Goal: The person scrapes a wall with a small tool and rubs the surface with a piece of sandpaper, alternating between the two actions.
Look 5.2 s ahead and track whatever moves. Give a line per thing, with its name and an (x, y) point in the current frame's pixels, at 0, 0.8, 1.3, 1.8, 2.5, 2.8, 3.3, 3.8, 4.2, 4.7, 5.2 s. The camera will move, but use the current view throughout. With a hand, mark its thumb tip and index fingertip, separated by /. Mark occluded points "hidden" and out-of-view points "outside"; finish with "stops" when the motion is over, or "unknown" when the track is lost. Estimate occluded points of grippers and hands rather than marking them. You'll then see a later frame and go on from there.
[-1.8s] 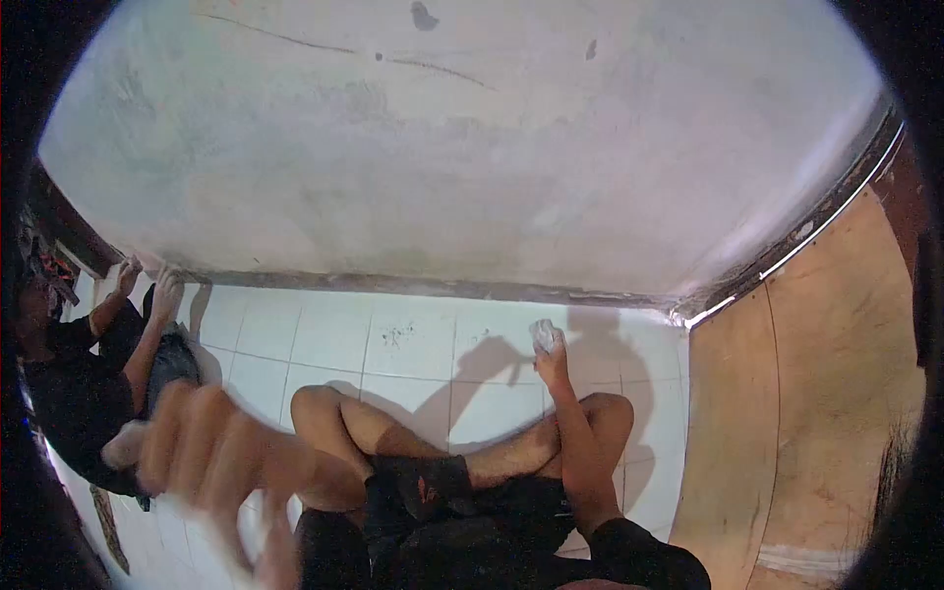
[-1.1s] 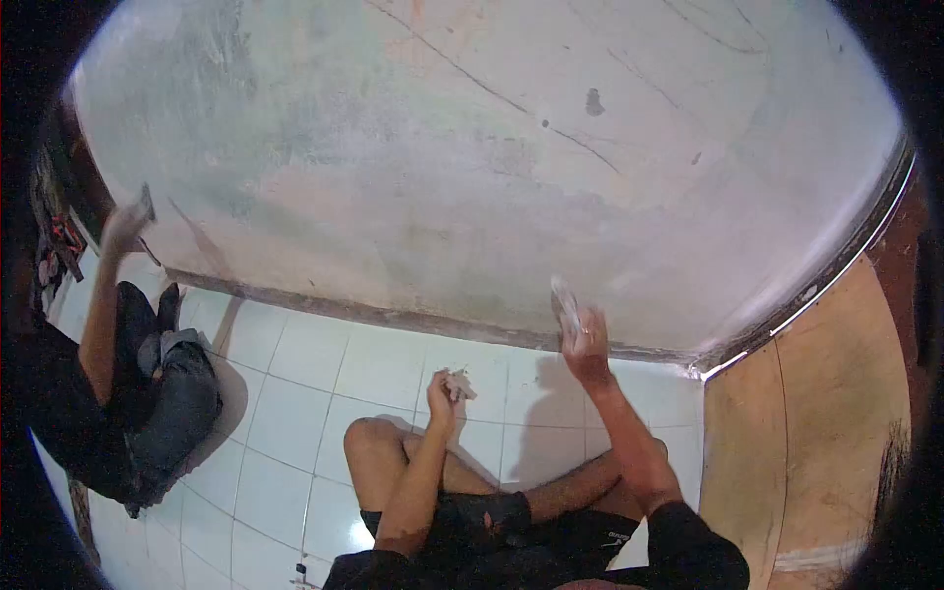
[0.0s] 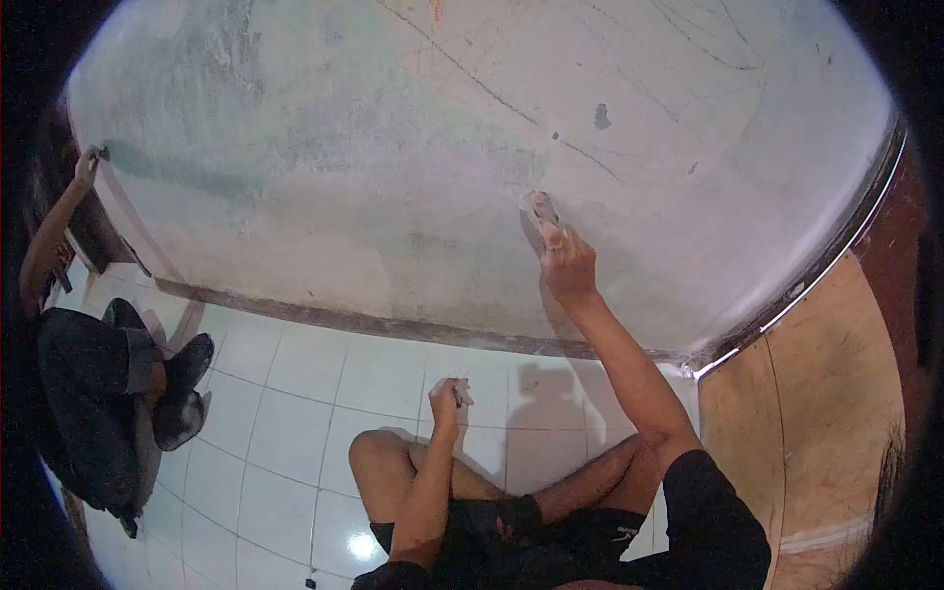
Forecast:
folded sandpaper sheet: (540, 211) (516, 187) (533, 218) (521, 196) (514, 199) (525, 212) (495, 157) (488, 152) (474, 155) (489, 170) (487, 164)
small crumpled sandpaper piece: (460, 391) (474, 395) (475, 400) (475, 398) (472, 393) (476, 397) (471, 390) (468, 391) (416, 399) (428, 416) (440, 432)
left hand: (454, 380)/(465, 383) (471, 384)/(479, 386) (475, 390)/(481, 393) (480, 390)/(482, 396) (476, 384)/(480, 390) (480, 388)/(483, 394) (478, 384)/(478, 390) (478, 386)/(479, 392) (396, 384)/(406, 389) (319, 456)/(341, 459) (396, 470)/(423, 484)
right hand: (551, 238)/(546, 223) (530, 225)/(525, 213) (542, 243)/(538, 231) (531, 224)/(528, 210) (525, 227)/(523, 212) (536, 237)/(530, 219) (508, 193)/(505, 173) (506, 195)/(504, 176) (497, 193)/(493, 172) (506, 204)/(497, 183) (502, 201)/(498, 180)

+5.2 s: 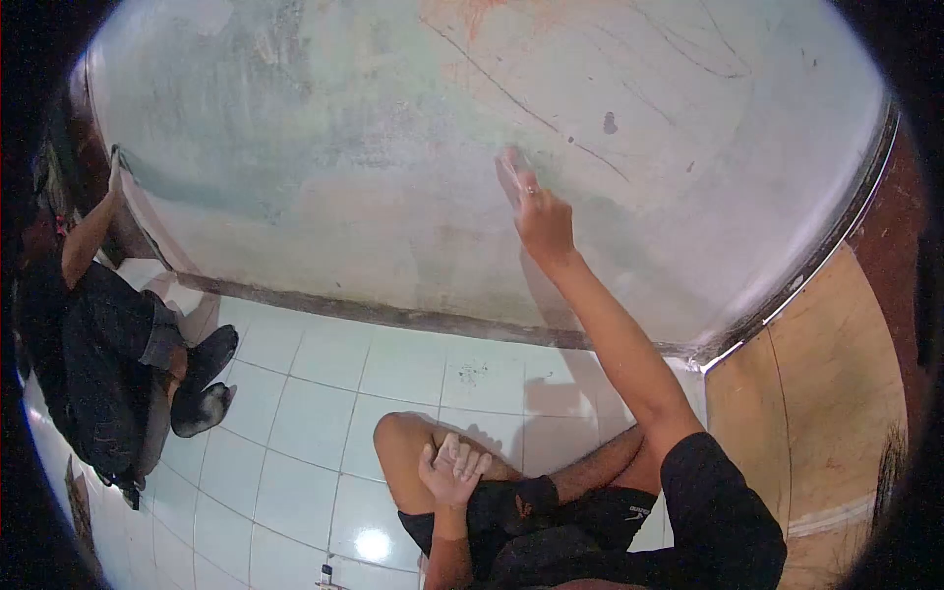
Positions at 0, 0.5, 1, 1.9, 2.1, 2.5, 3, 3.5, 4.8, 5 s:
folded sandpaper sheet: (512, 164) (519, 192) (504, 144) (510, 178) (514, 166) (549, 397) (552, 428) (521, 224) (529, 158) (523, 168)
small crumpled sandpaper piece: (465, 408) (476, 423) (478, 428) (487, 425) (488, 426) (504, 430) (554, 407) (571, 400) (550, 412) (547, 414)
left hand: (424, 444)/(450, 456) (441, 413)/(458, 422) (458, 415)/(467, 426) (479, 413)/(488, 417) (481, 417)/(486, 424) (505, 426)/(505, 428) (564, 414)/(556, 410) (539, 230)/(517, 197) (551, 178)/(539, 141) (539, 193)/(537, 157)
right hand: (524, 196)/(521, 177) (528, 217)/(526, 203) (520, 179)/(517, 162) (521, 205)/(521, 189) (526, 203)/(525, 183) (551, 405)/(550, 386) (556, 424)/(549, 411) (558, 402)/(561, 399) (542, 416)/(542, 414) (541, 417)/(540, 416)

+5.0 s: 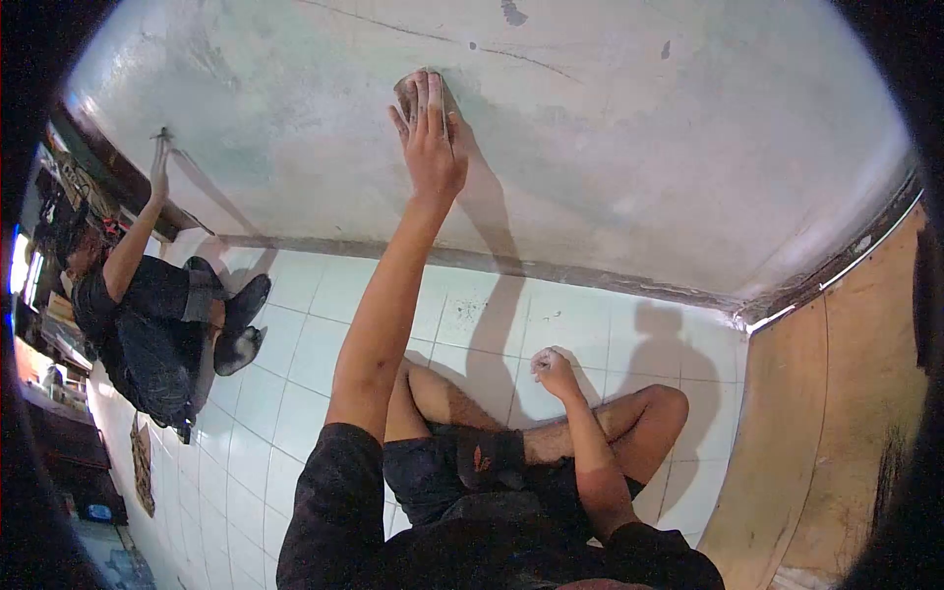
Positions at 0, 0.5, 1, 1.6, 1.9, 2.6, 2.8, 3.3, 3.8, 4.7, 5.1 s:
folded sandpaper sheet: (422, 94) (420, 101) (419, 103) (418, 106) (418, 107) (419, 108) (419, 107) (426, 116) (426, 113) (422, 95) (417, 88)

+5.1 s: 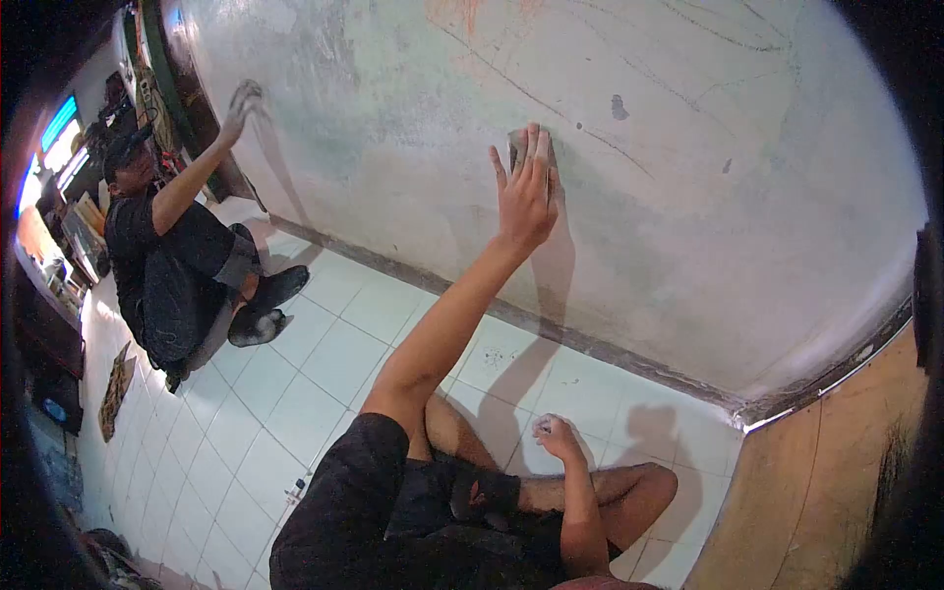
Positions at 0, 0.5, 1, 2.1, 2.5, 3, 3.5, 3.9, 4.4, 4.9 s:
folded sandpaper sheet: (528, 147) (530, 172) (529, 134) (528, 163) (530, 161) (530, 392) (542, 398) (559, 401) (560, 323) (538, 197)
small crumpled sandpaper piece: (544, 426) (545, 429) (544, 427) (554, 415) (554, 417) (559, 411) (567, 410) (540, 397) (545, 392) (552, 411)
left hand: (548, 172)/(542, 132) (545, 197)/(545, 158) (549, 162)/(546, 123) (550, 185)/(540, 151) (551, 188)/(543, 153) (530, 392)/(539, 388) (538, 387)/(545, 391) (550, 391)/(559, 399) (544, 380)/(552, 403) (557, 416)/(551, 412)
right hand: (537, 429)/(538, 426) (535, 428)/(538, 425) (538, 429)/(539, 428) (545, 415)/(546, 415) (546, 416)/(546, 414) (549, 409)/(554, 408) (550, 409)/(559, 401) (565, 398)/(568, 389) (553, 320)/(563, 308) (537, 209)/(528, 196)

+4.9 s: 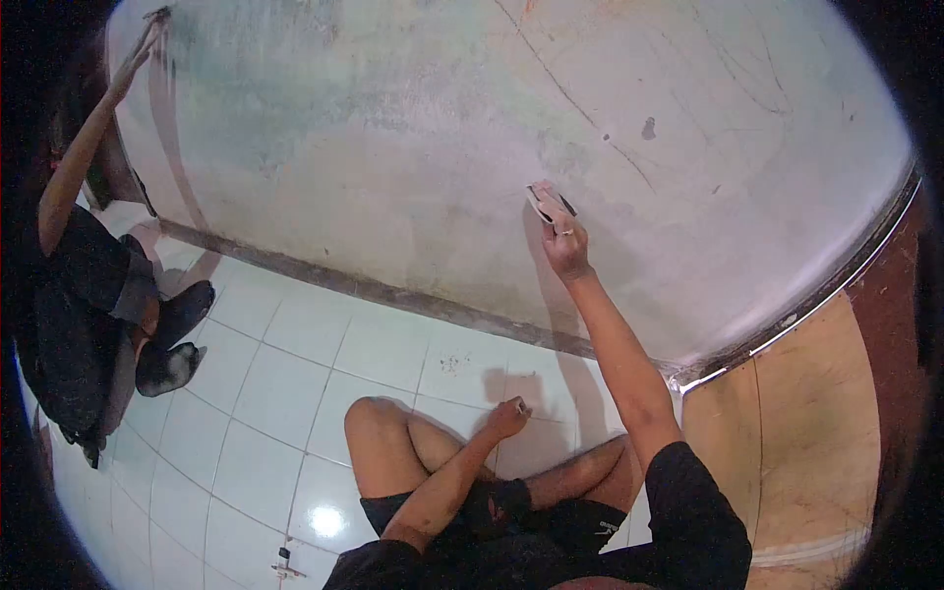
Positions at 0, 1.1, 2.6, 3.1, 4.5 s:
folded sandpaper sheet: (549, 202) (541, 181) (559, 206) (558, 200) (565, 212)
right hand: (543, 213)/(542, 200) (541, 194)/(537, 183) (560, 216)/(556, 204) (548, 203)/(553, 194) (562, 217)/(559, 209)

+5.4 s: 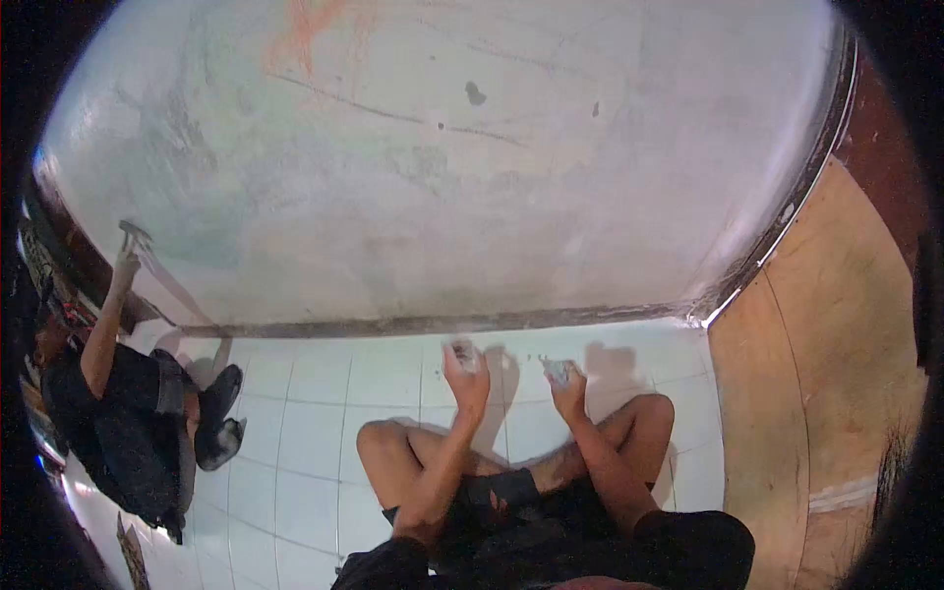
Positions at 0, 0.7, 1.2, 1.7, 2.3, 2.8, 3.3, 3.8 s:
folded sandpaper sheet: (556, 370) (575, 362) hidden hidden (568, 363) (565, 351) (541, 213) (541, 207)
small crumpled sandpaper piece: (465, 354) hidden hidden hidden hidden (454, 376) stops
left hand: (476, 351)/(468, 347) (698, 425)/(595, 388) (673, 309)/(591, 252) (671, 332)/(592, 271) (661, 295)/(628, 257) (468, 380)/(463, 378) (476, 372)/(472, 371) (471, 374)/(471, 373)
right hand: (548, 377)/(558, 369) (563, 365)/(573, 358) (565, 366)/(575, 354) (572, 369)/(584, 361) (568, 364)/(581, 356) (553, 352)/(561, 344) (538, 224)/(530, 209) (535, 221)/(531, 211)

